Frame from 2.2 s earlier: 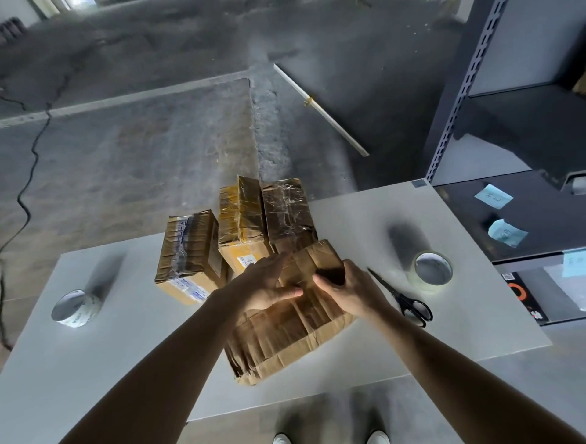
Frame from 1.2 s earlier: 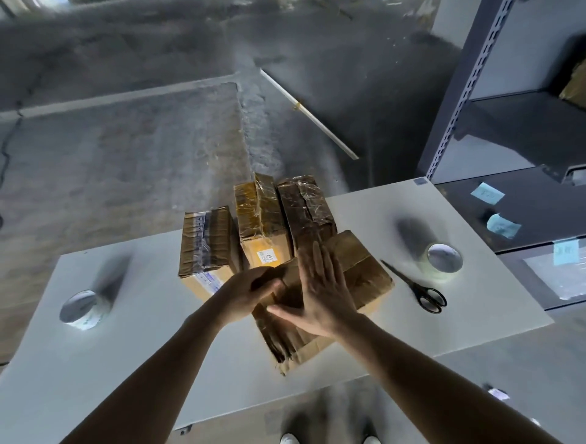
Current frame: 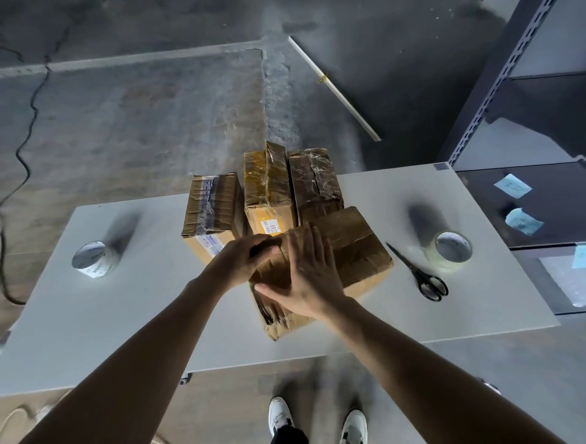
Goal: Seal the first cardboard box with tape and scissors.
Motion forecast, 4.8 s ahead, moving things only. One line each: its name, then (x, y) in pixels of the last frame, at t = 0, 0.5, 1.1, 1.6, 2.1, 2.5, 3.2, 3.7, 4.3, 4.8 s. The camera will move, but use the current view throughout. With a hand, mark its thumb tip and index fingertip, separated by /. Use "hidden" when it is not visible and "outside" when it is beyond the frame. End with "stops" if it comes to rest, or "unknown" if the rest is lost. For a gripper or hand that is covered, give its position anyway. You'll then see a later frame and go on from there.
large cardboard box with shipping label: (320, 270) (315, 272) (316, 273) (295, 251) (344, 244) (355, 246) (354, 244) (334, 242) (313, 269) (321, 274)
left hand: (275, 248)/(275, 238) (271, 252)/(274, 242) (268, 246)/(265, 246) (271, 170)/(262, 174) (375, 190)/(353, 178) (352, 212)/(344, 188) (325, 200)/(324, 189) (327, 185)/(328, 156) (356, 225)/(350, 209) (313, 263)/(287, 227)
right hand: (257, 285)/(292, 228) (299, 255)/(346, 208) (364, 230)/(372, 239) (361, 234)/(356, 247) (386, 205)/(359, 226) (364, 226)/(370, 222) (371, 208)/(378, 218) (378, 222)/(361, 234) (375, 219)/(346, 243) (344, 256)/(371, 241)

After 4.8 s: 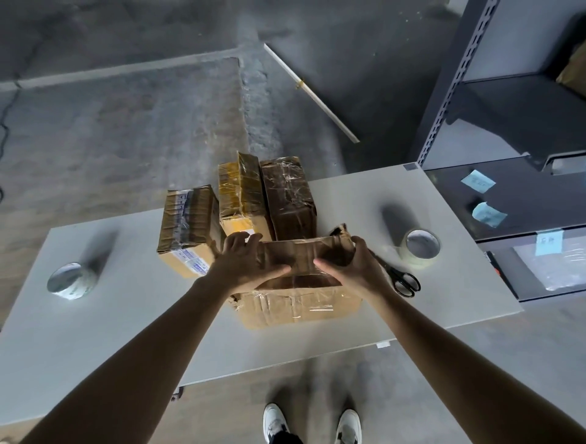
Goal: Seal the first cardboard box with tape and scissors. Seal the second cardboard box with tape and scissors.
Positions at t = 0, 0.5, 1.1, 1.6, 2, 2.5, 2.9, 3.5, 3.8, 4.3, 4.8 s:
large cardboard box with shipping label: (296, 280) (294, 277) (298, 279) (337, 240) (380, 208) (388, 186) (381, 189) (386, 186) (393, 185) (378, 181) (393, 185)
left hand: (287, 270)/(261, 236) (267, 271)/(230, 240) (270, 270)/(237, 251) (279, 236)/(271, 235) (340, 226)/(334, 221) (400, 210)/(392, 203) (406, 202)/(386, 190) (400, 205)/(375, 178) (397, 189)/(394, 178) (379, 161)/(353, 184) (390, 173)/(377, 168)
right hand: (316, 261)/(342, 245) (334, 250)/(347, 251) (329, 261)/(334, 273) (384, 205)/(390, 222) (441, 171)/(436, 171) (449, 146)/(440, 139) (428, 156)/(418, 146) (409, 145)/(426, 147) (387, 168)/(419, 167) (393, 162)/(402, 157) (409, 167)/(417, 164)

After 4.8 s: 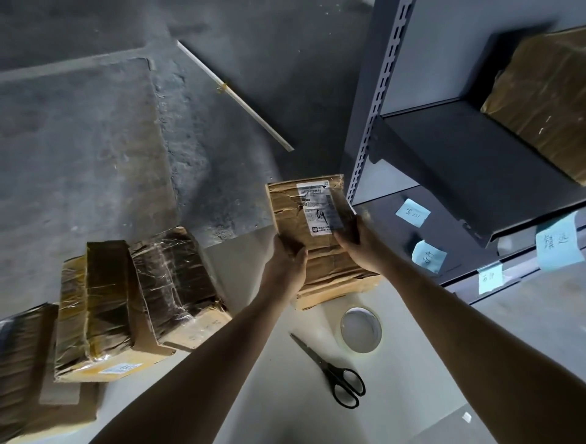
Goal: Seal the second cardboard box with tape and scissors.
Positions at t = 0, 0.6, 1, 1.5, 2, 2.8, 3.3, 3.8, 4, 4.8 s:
large cardboard box with shipping label: (320, 240) (325, 249) (331, 248) stops
small dark box covered in clear tape: (179, 288) (179, 288) (189, 288) (191, 286) (207, 337) (200, 418) (200, 414) (209, 412) (208, 410) (203, 417)
left hand: (309, 246)/(294, 234) (284, 253)/(265, 242) (153, 292)/(154, 273) (177, 295)/(155, 264) (205, 366)/(156, 315) outside/(160, 412) outside/(183, 424) outside/(184, 428) outside/(190, 421) outside/(190, 418)
right hand: (331, 232)/(342, 220) (322, 230)/(329, 209) (193, 280)/(202, 253) (165, 299)/(181, 256) (194, 355)/(197, 318) outside/(178, 419) (204, 421)/(194, 390) (209, 421)/(211, 399) (212, 415)/(207, 403) (199, 427)/(218, 400)

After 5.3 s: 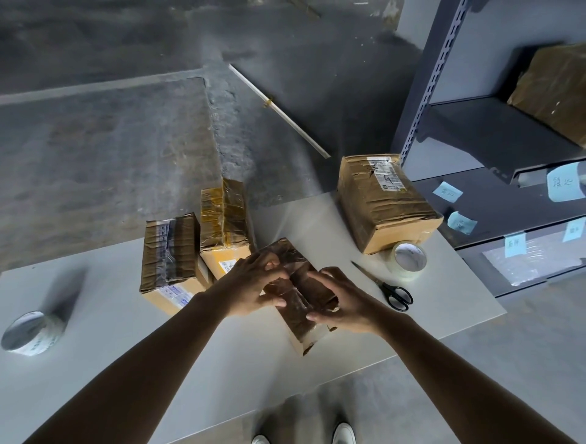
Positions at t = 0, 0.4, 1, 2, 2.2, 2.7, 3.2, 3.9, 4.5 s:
roll of clear packing tape: (407, 260) (407, 260) (407, 260) (407, 260) (407, 260) (407, 260) (405, 255) (393, 260) (344, 246)
left hand: (286, 301)/(293, 274) (286, 299)/(285, 256) (300, 305)/(274, 249) (294, 316)/(303, 259) (298, 314)/(295, 260) (340, 286)/(322, 237) (381, 261)/(379, 253) (388, 251)/(384, 229) (340, 224)/(332, 227)
right hand: (307, 315)/(307, 270) (323, 317)/(313, 292) (337, 290)/(335, 289) (311, 322)/(312, 267) (315, 310)/(308, 264) (336, 265)/(334, 247) (390, 268)/(398, 252) (400, 268)/(401, 268) (347, 249)/(352, 245)

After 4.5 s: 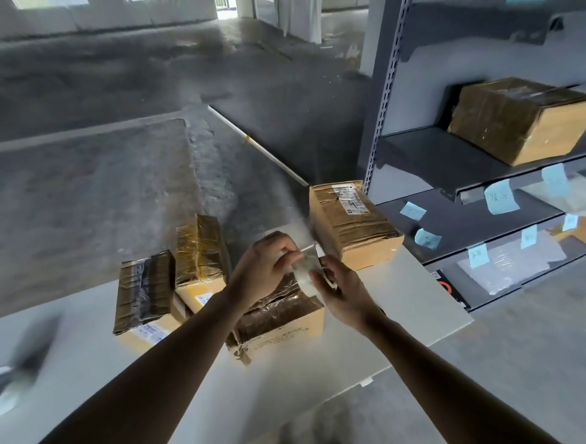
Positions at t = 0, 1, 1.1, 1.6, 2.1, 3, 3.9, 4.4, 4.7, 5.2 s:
small dark box covered in clear tape: (274, 319) (274, 319) (274, 319) (267, 316) (264, 317) (285, 324) (292, 326) (300, 327) (300, 326) (294, 327)
roll of clear packing tape: (311, 271) (308, 300) (308, 298) (297, 295) (289, 297) (291, 283) (282, 285) (282, 286) (283, 286) (293, 282)
left hand: (301, 251)/(295, 254) (269, 223)/(262, 231) (269, 220)/(262, 228) (272, 238)/(268, 242) (260, 256)/(257, 260) (234, 288)/(236, 293) (234, 313)/(241, 316) (253, 308)/(260, 320) (258, 320)/(241, 323) (275, 284)/(275, 284)
right hand: (310, 273)/(314, 270) (291, 270)/(306, 291) (292, 268)/(309, 290) (297, 278)/(290, 293) (289, 273)/(305, 307) (291, 254)/(288, 272) (263, 267)/(279, 277) (267, 267)/(281, 281) (267, 266)/(281, 279) (276, 252)/(289, 273)

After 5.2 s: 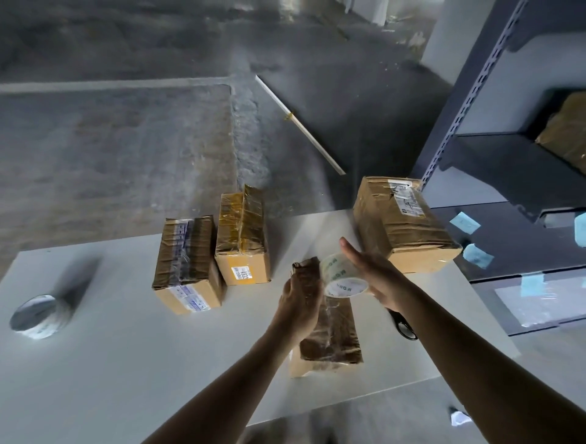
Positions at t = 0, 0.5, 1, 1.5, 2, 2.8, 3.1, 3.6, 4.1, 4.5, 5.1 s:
small dark box covered in clear tape: (325, 319) (296, 314) (294, 315) (300, 312) (300, 310) (294, 309) (300, 308) (299, 305) (299, 306) (297, 299) (327, 278)
roll of clear packing tape: (345, 276) (321, 279) (328, 278) (370, 301) (362, 314) (342, 315) (348, 321) (341, 324) (346, 329) (346, 328) (324, 331)
left hand: (324, 274)/(318, 273) (337, 313)/(302, 256) (327, 311)/(296, 261) (327, 311)/(294, 263) (332, 316)/(294, 263) (336, 292)/(295, 253) (343, 294)/(311, 251) (344, 301)/(311, 254) (339, 297)/(311, 251) (332, 301)/(318, 250) (336, 297)/(367, 257)
right hand: (335, 241)/(337, 264) (325, 252)/(318, 271) (325, 252)/(328, 277) (352, 273)/(369, 297) (349, 293)/(361, 309) (341, 289)/(354, 317) (355, 306)/(368, 328) (343, 309)/(347, 320) (347, 311)/(356, 333) (402, 327)/(403, 310) (408, 333)/(408, 319)

